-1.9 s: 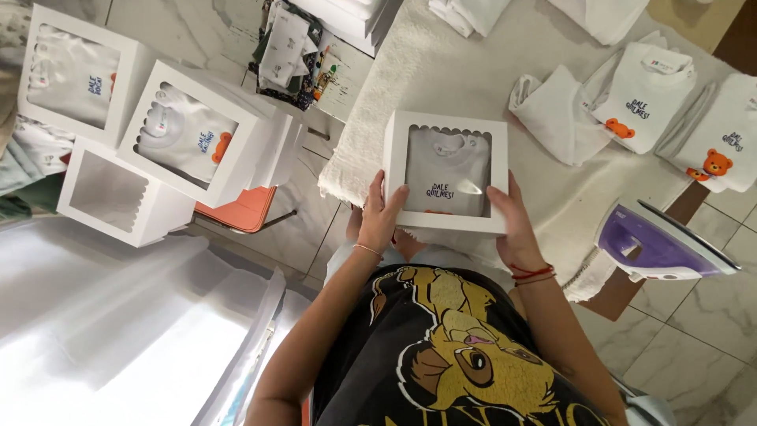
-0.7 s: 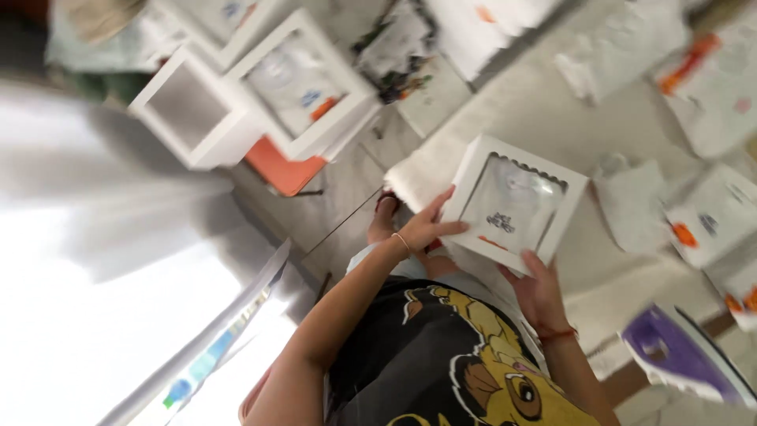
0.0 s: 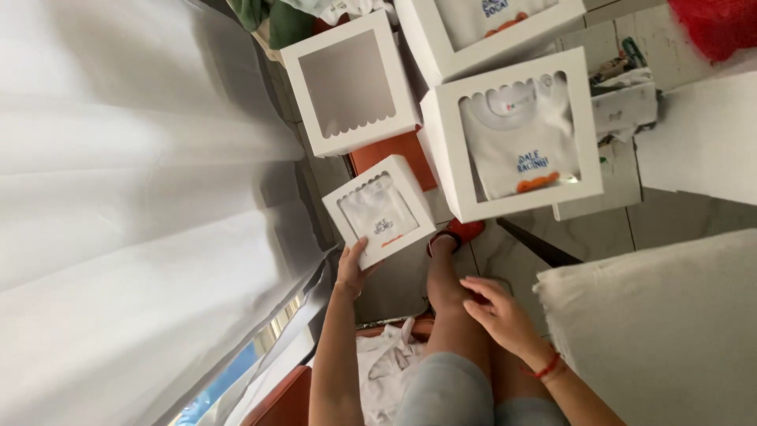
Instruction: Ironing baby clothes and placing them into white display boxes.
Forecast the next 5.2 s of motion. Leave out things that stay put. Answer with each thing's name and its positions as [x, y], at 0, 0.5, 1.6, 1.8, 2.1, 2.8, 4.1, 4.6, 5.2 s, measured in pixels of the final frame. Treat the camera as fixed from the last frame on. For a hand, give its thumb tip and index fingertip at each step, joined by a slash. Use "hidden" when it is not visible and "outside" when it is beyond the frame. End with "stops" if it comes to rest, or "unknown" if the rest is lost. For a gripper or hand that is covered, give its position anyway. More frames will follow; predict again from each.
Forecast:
white window box with Dale Quilmes baby shirt: [378, 213] [392, 185] stops
white display box with hinged window lid: [350, 85] [350, 85] [655, 378] outside outside outside outside outside outside
left hand: [365, 240]/[364, 236] [329, 171]/[313, 172] [719, 317]/[732, 267] outside outside outside outside outside outside
right hand: [468, 304]/[463, 282] [464, 299]/[460, 282] outside outside outside outside outside outside outside

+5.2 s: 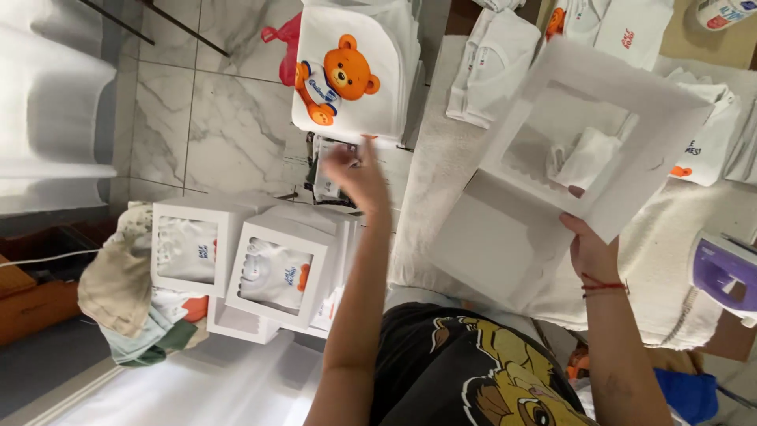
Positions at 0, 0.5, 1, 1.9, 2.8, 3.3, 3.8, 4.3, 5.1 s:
white display box with hinged window lid: [550, 183] [541, 186] [535, 182] [535, 182] [535, 182] [535, 182] [535, 182] [524, 175] [512, 182]
folded white cloth with orange bear print: [345, 73] [361, 69] [475, 219] [505, 252] [501, 231] [497, 226] [502, 226] [482, 239] [482, 239]
small plain white baby garment: [585, 160] [585, 160] [585, 160] [585, 160] [585, 160] [585, 160] [585, 160] [638, 177] [630, 222]
left hand: [367, 135]/[355, 150] [335, 95]/[309, 98] [461, 269]/[455, 232] [472, 265]/[455, 253] [468, 258]/[469, 255] [487, 236]/[492, 232] [492, 231]/[511, 198] [461, 228]/[463, 197] [550, 260]/[565, 252]
right hand: [569, 222]/[570, 202] [569, 220]/[586, 193] [623, 285]/[576, 232] [543, 261]/[566, 231] [528, 278]/[541, 240] [519, 264]/[518, 252] [523, 245]/[529, 209] [644, 208]/[663, 206] [640, 241]/[654, 244]

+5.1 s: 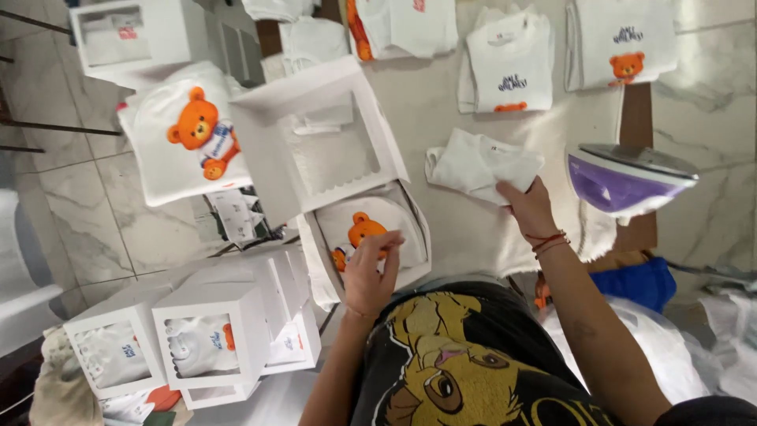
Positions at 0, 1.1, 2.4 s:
small plain white baby garment: [483, 168] [488, 197] [362, 183]
left hand: [396, 245]/[401, 235] [449, 211]/[455, 204] [269, 270]/[274, 261]
right hand: [497, 182]/[516, 177] [516, 213]/[512, 197] outside

